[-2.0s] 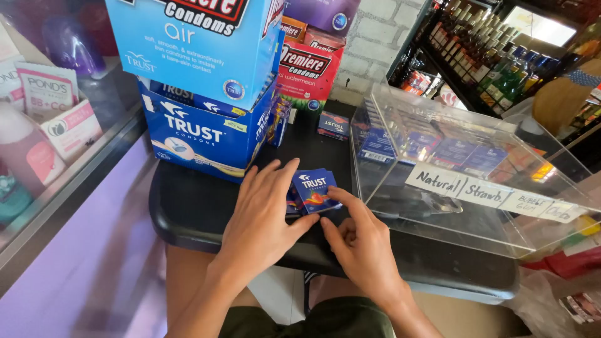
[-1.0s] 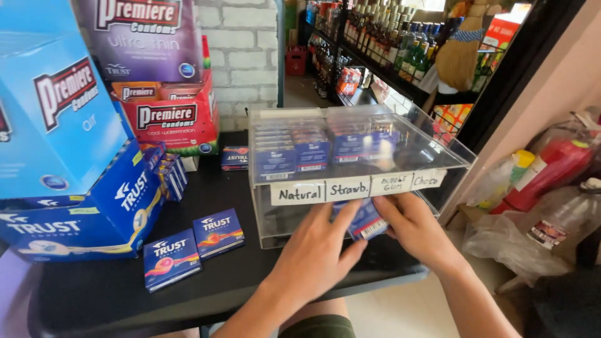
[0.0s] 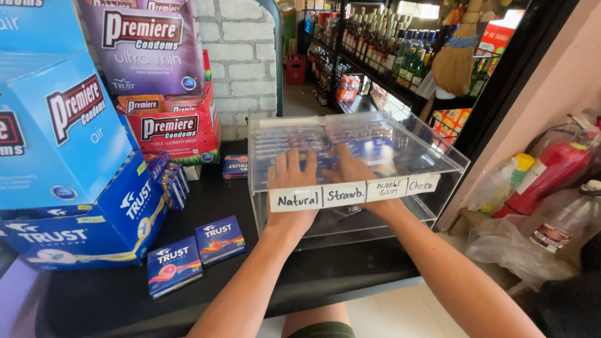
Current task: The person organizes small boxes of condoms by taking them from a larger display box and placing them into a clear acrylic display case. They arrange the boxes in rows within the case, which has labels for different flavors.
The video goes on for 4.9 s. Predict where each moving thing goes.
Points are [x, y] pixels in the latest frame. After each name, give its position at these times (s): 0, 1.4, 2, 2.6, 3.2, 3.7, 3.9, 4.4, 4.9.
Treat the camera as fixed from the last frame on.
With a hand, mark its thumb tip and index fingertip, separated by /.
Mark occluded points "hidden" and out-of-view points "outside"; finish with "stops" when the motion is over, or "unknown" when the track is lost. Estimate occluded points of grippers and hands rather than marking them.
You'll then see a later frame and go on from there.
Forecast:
small blue Trust strawberry condom boxes: [321, 167] [316, 166] [317, 167] [308, 173] stops
small blue Trust strawberry condom boxes: [220, 239] [220, 239] [220, 239] [220, 239] [219, 251] [230, 260] [237, 265] [234, 267] [244, 256]
left hand: [314, 187]/[309, 151] [311, 192]/[310, 154] [312, 191]/[308, 154] [322, 225]/[316, 185] [181, 308]/[164, 278] [200, 301]/[178, 244] [204, 312]/[183, 242] [199, 321]/[154, 265] [207, 304]/[177, 247]
right hand: [325, 173]/[334, 154] [319, 182]/[332, 178] [317, 183]/[333, 180] [333, 215]/[332, 194] [207, 322]/[193, 285] [211, 329]/[199, 303] [228, 311]/[218, 274] [233, 306]/[230, 266] [246, 289]/[249, 252]

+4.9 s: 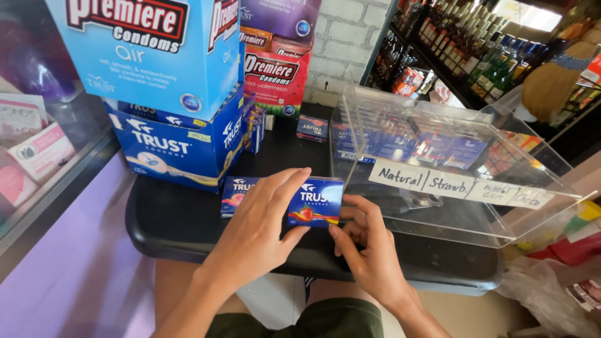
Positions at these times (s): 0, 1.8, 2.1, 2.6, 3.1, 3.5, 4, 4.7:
small blue Trust strawberry condom boxes: [314, 203] [311, 202] [314, 200] [453, 243] [461, 208] [424, 195] [430, 163] [422, 160]
left hand: [305, 231]/[305, 169] [305, 235]/[290, 171] [313, 235]/[294, 172] [452, 248]/[450, 220] [459, 200]/[459, 175] [439, 200]/[418, 148] [395, 199]/[416, 149] [413, 179]/[417, 156]
right hand: [334, 231]/[344, 198] [333, 228]/[340, 197] [339, 233]/[346, 201] [480, 266]/[492, 235] [485, 236]/[495, 212] [446, 208]/[458, 190] [441, 188]/[454, 158] [426, 189]/[434, 167]

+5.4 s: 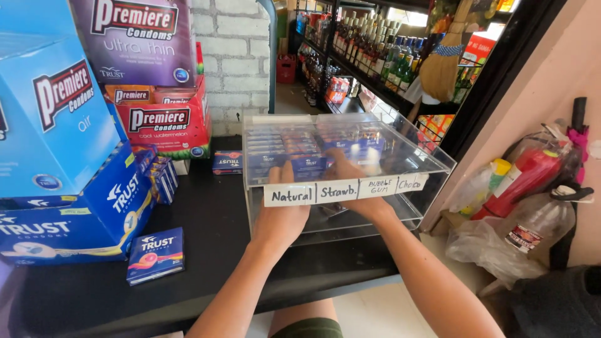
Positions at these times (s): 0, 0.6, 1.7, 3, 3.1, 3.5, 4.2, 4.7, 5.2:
small blue Trust bubble gum condom box: [227, 162] [227, 162] [227, 162] [216, 180] [219, 186] [221, 187] [196, 261] [203, 295] [219, 288]
left hand: [307, 193]/[290, 161] [313, 196]/[285, 165] [173, 254]/[157, 218] [164, 249]/[137, 210] [165, 249]/[139, 210] [165, 250]/[142, 212] [163, 262]/[157, 221] [170, 263]/[176, 242] [196, 271]/[200, 260]
right hand: [319, 183]/[329, 153] [309, 181]/[322, 161] [178, 262]/[159, 225] [183, 210]/[204, 188] [181, 212]/[205, 184] [193, 204]/[206, 191] [182, 286]/[190, 251] [221, 316]/[214, 307] [216, 321]/[229, 278]

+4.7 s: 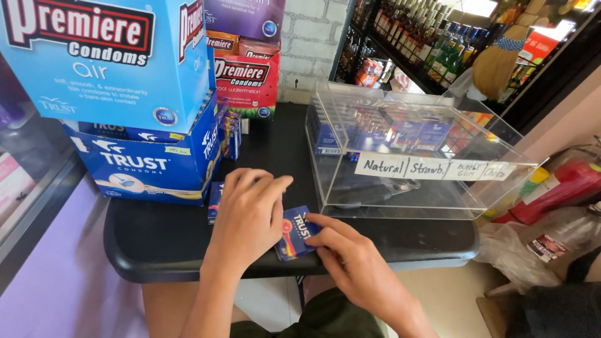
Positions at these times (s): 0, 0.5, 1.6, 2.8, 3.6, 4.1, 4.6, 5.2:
small blue Trust bubble gum condom box: [294, 233] [305, 230] [322, 228] [456, 153] [422, 146] hidden hidden hidden
left hand: [278, 197]/[286, 178] [294, 210]/[296, 201] [296, 204]/[303, 200] [451, 168]/[448, 152] [444, 186]/[432, 152] [438, 180]/[415, 145] [442, 173]/[412, 135] [449, 172]/[420, 139]
right hand: [320, 252]/[315, 243] [312, 256]/[325, 221] [329, 262]/[344, 203] [455, 182]/[470, 145] [424, 145]/[438, 123] [417, 148]/[430, 117] [436, 147]/[430, 127] [431, 123]/[419, 114]

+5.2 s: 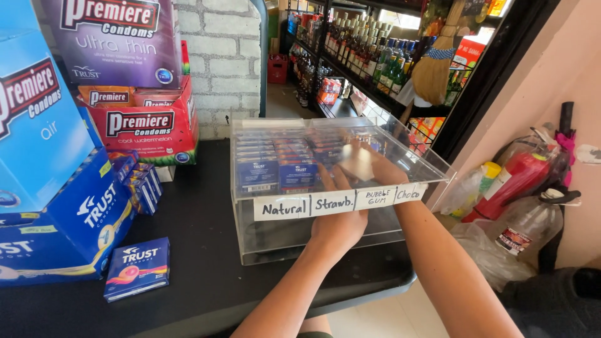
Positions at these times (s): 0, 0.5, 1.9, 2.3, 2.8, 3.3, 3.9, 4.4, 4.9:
small blue Trust boxes with pink swirl: [137, 269] [137, 269] [137, 269] [137, 269] [137, 269] [152, 268] [172, 262] [177, 265] [177, 263]
left hand: [367, 198]/[334, 166] [365, 201]/[336, 167] [363, 197]/[330, 171] [356, 222]/[343, 190] outside/[208, 300] [81, 332]/[55, 309] [110, 316]/[68, 271] [122, 332]/[90, 273] [123, 327]/[90, 271]
right hand: [352, 145]/[343, 136] [349, 149]/[338, 135] [337, 165]/[341, 131] [348, 197]/[350, 186] [232, 322]/[220, 296] outside/[112, 274] [151, 315]/[167, 243] [152, 313]/[168, 244] [150, 315]/[156, 258]

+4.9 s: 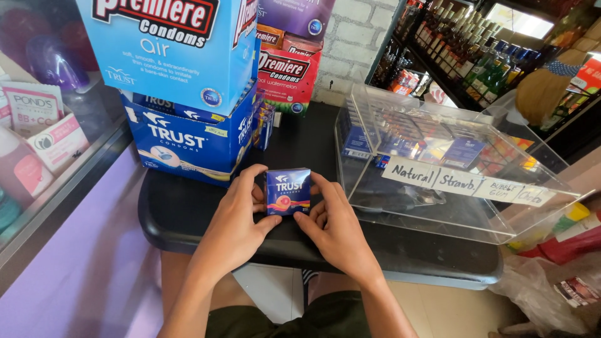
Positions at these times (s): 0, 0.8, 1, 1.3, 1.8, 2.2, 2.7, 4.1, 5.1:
small blue Trust boxes with pink swirl: [288, 192] [369, 238] [439, 233] [475, 187] [448, 165] [442, 152] [443, 150] [442, 146] [443, 153]
left hand: [278, 219]/[264, 168] [375, 258]/[356, 193] [449, 250]/[432, 192] [470, 206]/[476, 166] [461, 196]/[462, 174] [469, 194]/[458, 159] [466, 201]/[457, 159] [465, 191]/[456, 184] [455, 230]/[437, 187]
right hand: [298, 218]/[310, 174] [406, 242]/[404, 214] [468, 239]/[458, 220] [496, 195]/[507, 196] [464, 168]/[468, 161] [462, 182]/[463, 153] [461, 163]/[474, 131] [442, 170]/[459, 127] [459, 191]/[476, 163]

